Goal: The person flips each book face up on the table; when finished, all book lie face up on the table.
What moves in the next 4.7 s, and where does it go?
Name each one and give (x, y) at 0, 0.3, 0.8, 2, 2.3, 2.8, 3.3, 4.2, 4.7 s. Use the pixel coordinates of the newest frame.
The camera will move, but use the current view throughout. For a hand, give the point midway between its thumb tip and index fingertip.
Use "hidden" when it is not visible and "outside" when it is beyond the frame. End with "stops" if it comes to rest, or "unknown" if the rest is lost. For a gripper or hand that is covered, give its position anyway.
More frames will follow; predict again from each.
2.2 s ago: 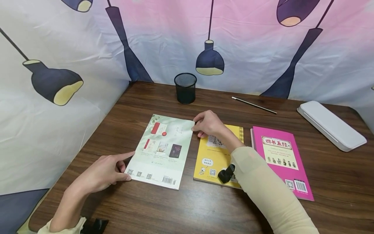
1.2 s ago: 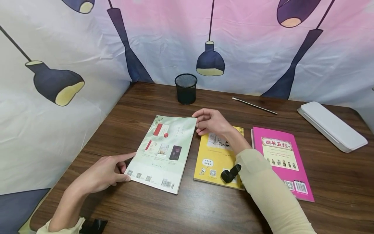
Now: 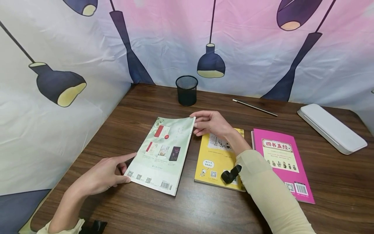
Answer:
white magazine with pale green back cover: (164, 153) (164, 153) (162, 152) (157, 147) (155, 146) (155, 140) (155, 136) (151, 124) (148, 118)
left hand: (130, 167) (130, 168) (130, 170) (131, 171) (130, 172) (122, 173) (118, 168) (104, 140) (102, 136)
right hand: (188, 121) (187, 120) (187, 120) (187, 119) (187, 118) (184, 113) (185, 104) (192, 97) (191, 96)

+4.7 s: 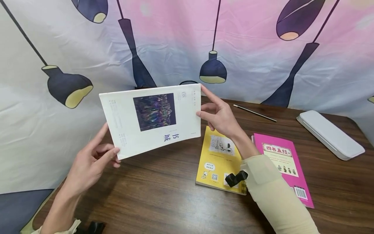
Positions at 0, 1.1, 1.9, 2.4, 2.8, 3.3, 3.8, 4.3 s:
white magazine with pale green back cover: (154, 120) (166, 124) (178, 138) (179, 144) (181, 147) (181, 149) stops
left hand: (108, 137) (123, 140) (137, 152) (140, 158) (141, 161) (143, 163) (137, 157) (136, 141)
right hand: (195, 99) (201, 103) (204, 117) (203, 125) (203, 130) (203, 131) (204, 134) (210, 146)

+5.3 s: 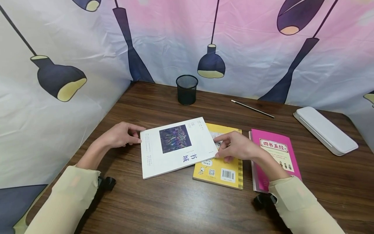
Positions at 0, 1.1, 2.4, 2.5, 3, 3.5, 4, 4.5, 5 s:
white magazine with pale green back cover: (178, 146) (172, 148) (159, 151) (159, 151) (158, 151) (160, 150) (161, 146) (162, 143) (163, 142)
left hand: (138, 136) (132, 143) (114, 162) (114, 163) (114, 163) (121, 161) (127, 156) (131, 156) (130, 154)
right hand: (210, 149) (205, 144) (191, 132) (190, 131) (189, 138) (190, 133) (188, 129) stops

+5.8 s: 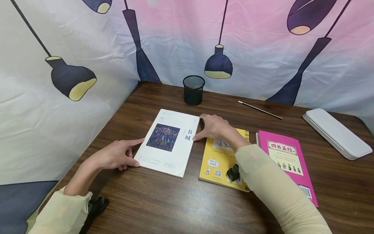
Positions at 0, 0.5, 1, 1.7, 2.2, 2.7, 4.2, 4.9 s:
left hand: (137, 152) (136, 151) (136, 151) (152, 147) (174, 148) (191, 155) (202, 166) (201, 162)
right hand: (191, 127) (191, 127) (191, 127) (201, 120) (218, 120) (233, 124) (244, 135) (245, 136)

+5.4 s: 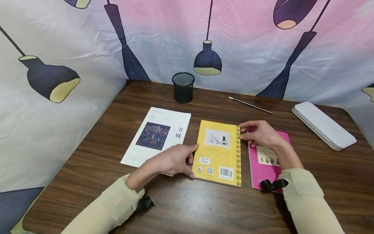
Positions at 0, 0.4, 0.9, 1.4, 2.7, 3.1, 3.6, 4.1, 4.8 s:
yellow paperback book: (217, 152) (217, 152) (218, 151) (218, 151) (218, 150) (218, 148) (221, 142) (221, 133) (220, 121)
left hand: (192, 160) (192, 160) (191, 161) (191, 161) (193, 164) (194, 164) (194, 161) (188, 154) (186, 124)
right hand: (235, 132) (237, 131) (238, 126) (236, 124) (240, 126) (241, 125) (244, 122) (249, 114) (254, 107)

